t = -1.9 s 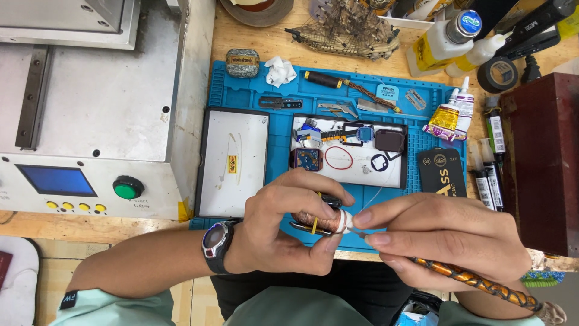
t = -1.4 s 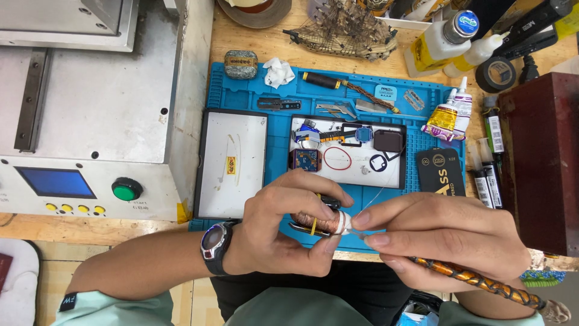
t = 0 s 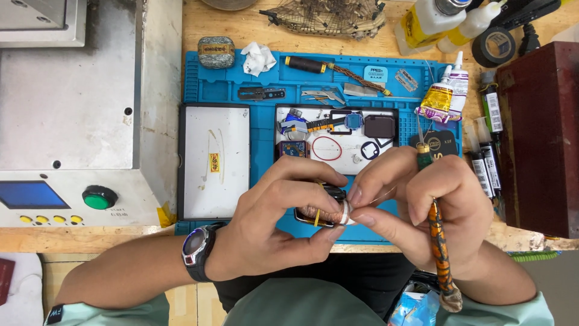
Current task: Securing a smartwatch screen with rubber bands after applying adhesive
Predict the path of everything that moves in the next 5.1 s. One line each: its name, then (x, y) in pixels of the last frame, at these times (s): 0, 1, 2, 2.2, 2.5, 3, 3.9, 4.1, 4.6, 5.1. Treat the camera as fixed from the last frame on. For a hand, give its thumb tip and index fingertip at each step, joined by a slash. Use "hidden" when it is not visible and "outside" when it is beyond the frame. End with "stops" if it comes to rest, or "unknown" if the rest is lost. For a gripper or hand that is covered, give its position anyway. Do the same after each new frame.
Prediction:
smartwatch banded to a copper and white block: (323, 208) (317, 201) (308, 200) (308, 200) (307, 198) (308, 199) (306, 202) (305, 201) (306, 198) (309, 197)
craft knife with orange patterned handle: (437, 226) (421, 222) (406, 221) (405, 221) (404, 220) (408, 220) (405, 221) (404, 222) (406, 221) (471, 219)
left hand: (340, 228)/(333, 205) (338, 217)/(337, 174) (327, 212)/(333, 177) (325, 212)/(331, 176) (325, 210)/(330, 175) (324, 212)/(331, 175) (326, 211)/(332, 178) (324, 210)/(331, 177) (325, 210)/(328, 175) (325, 214)/(318, 170)
right hand: (365, 217)/(418, 211) (357, 209)/(399, 204) (344, 213)/(384, 211) (343, 213)/(383, 211) (343, 210)/(381, 210) (347, 207)/(384, 207) (347, 211)/(382, 211) (345, 211)/(380, 211) (343, 209)/(376, 208) (483, 188)/(427, 151)

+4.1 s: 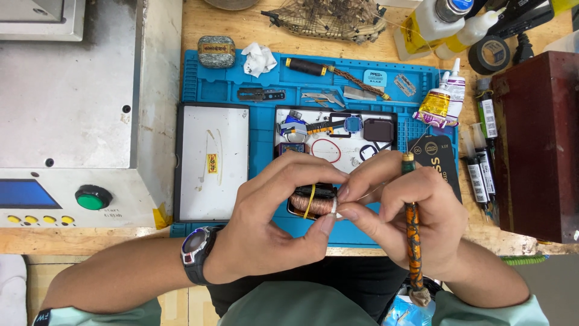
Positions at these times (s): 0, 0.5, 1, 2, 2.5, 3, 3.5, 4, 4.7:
smartwatch banded to a copper and white block: (312, 202) (314, 199) (318, 198) (316, 164) (317, 167) (316, 168) (318, 168) (319, 171) (333, 195)
craft knife with orange patterned handle: (413, 224) (415, 223) (483, 221) outside outside outside outside (571, 274) (503, 247)
left hand: (331, 211)/(339, 178) (332, 211)/(336, 176) (333, 215)/(327, 170) (321, 164)/(316, 140) (324, 167)/(316, 142) (322, 168)/(316, 143) (323, 168)/(317, 142) (323, 176)/(316, 146) (339, 202)/(328, 177)
right hand: (352, 212)/(388, 212) (350, 210)/(384, 209) (499, 189)/(437, 153) outside outside outside outside (528, 225)/(525, 218) (464, 215)/(464, 210)

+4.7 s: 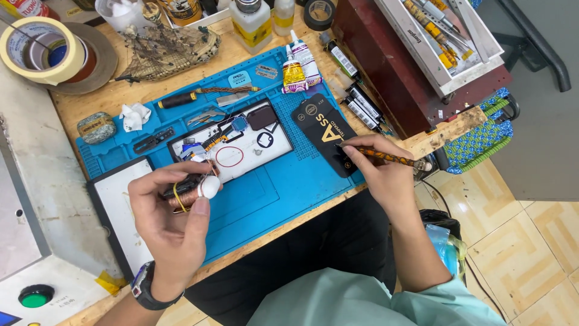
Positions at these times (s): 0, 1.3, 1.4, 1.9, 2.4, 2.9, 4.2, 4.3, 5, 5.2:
smartwatch banded to a copper and white block: (191, 192) (180, 218) (180, 218) (184, 219) (184, 218) (180, 216) (188, 190) stops
craft knife with orange patterned handle: (384, 157) (260, 193) (264, 195) (264, 203) (268, 203) (264, 199) (258, 173) stops
left hand: (201, 194)/(178, 181) (203, 226)/(169, 186) (203, 225)/(169, 184) (207, 224)/(171, 184) (206, 223)/(174, 182) (203, 222)/(167, 180) (209, 207)/(181, 164) (210, 208)/(177, 168) (207, 206)/(180, 176) (206, 205)/(177, 174)
right hand: (346, 148)/(344, 144) (238, 223)/(233, 210) (240, 224)/(233, 210) (238, 229)/(227, 213) (240, 230)/(230, 212) (234, 227)/(226, 209) (221, 188)/(244, 163) (221, 188)/(242, 164) (220, 186)/(239, 165) (218, 185)/(237, 165)

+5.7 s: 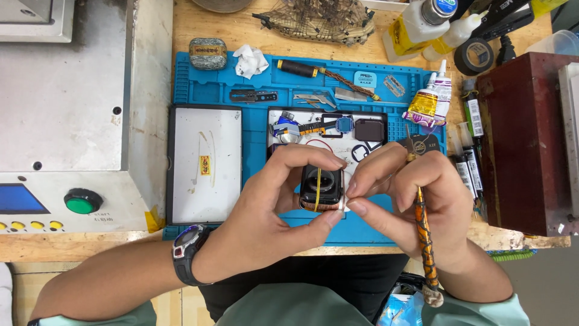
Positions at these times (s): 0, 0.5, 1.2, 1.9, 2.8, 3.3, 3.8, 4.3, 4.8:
craft knife with orange patterned handle: (422, 224) (416, 225) (414, 224) (410, 225) (408, 226) stops
left hand: (338, 215)/(333, 167) (335, 214)/(324, 170) (336, 214)/(324, 175) (334, 212)/(327, 178) (332, 212)/(328, 180) (331, 213)/(324, 182) (330, 212)/(321, 190) stops
right hand: (358, 204)/(403, 202) (352, 208)/(396, 206) (351, 208)/(393, 205) (349, 211)/(390, 206) (347, 211)/(384, 205) (346, 210)/(382, 205) stops

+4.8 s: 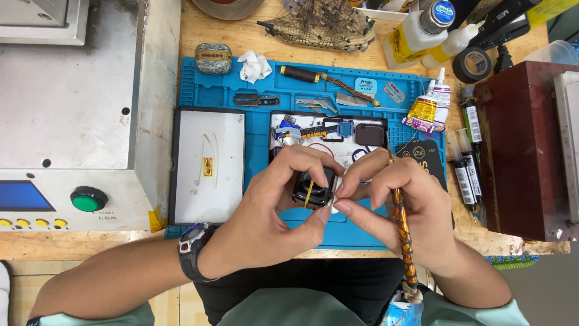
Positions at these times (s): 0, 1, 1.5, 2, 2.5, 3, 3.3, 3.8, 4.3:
smartwatch banded to a copper and white block: (315, 187) (323, 189) (308, 189) (315, 198) (319, 198) (321, 197) (320, 196) (318, 195) (322, 169)
craft knife with orange patterned handle: (402, 221) (432, 222) (468, 251) (454, 243) (456, 253) (454, 248) (453, 242) (452, 236) outside
left hand: (328, 208)/(322, 187) (340, 217)/(317, 182) (330, 220)/(290, 173) (336, 230)/(296, 178) (339, 229)/(303, 179) (340, 230)/(304, 180) (340, 226)/(303, 179) (339, 224)/(302, 177) (327, 191)/(309, 132)
right hand: (343, 209)/(376, 204) (393, 205)/(408, 185) (426, 230)/(438, 198) (387, 246)/(372, 230) (383, 249)/(372, 227) (383, 246)/(369, 223) (382, 239)/(369, 219) (387, 235)/(371, 217) outside

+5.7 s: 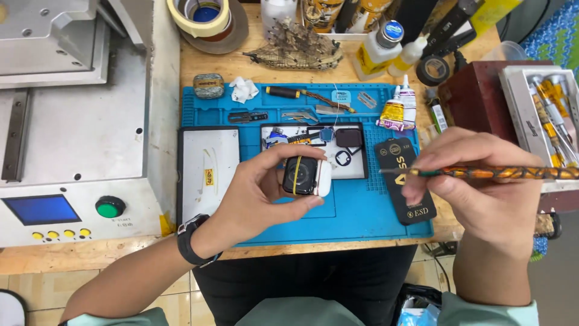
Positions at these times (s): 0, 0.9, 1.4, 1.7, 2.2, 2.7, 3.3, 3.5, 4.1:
craft knife with orange patterned handle: (479, 172) (401, 199) (402, 205) (405, 208) (406, 207) (407, 175) (379, 186) stops
left hand: (320, 203)/(322, 158) (315, 201)/(313, 143) (313, 200)/(310, 138) (313, 200)/(310, 139) (315, 199)/(311, 138) (316, 196)/(314, 134) (317, 196)/(316, 137) stops
right hand: (434, 182)/(423, 166) (360, 213)/(352, 193) (357, 220)/(348, 197) (358, 221)/(347, 198) (360, 222)/(349, 195) (392, 167)/(378, 165) (339, 193)/(367, 180) stops

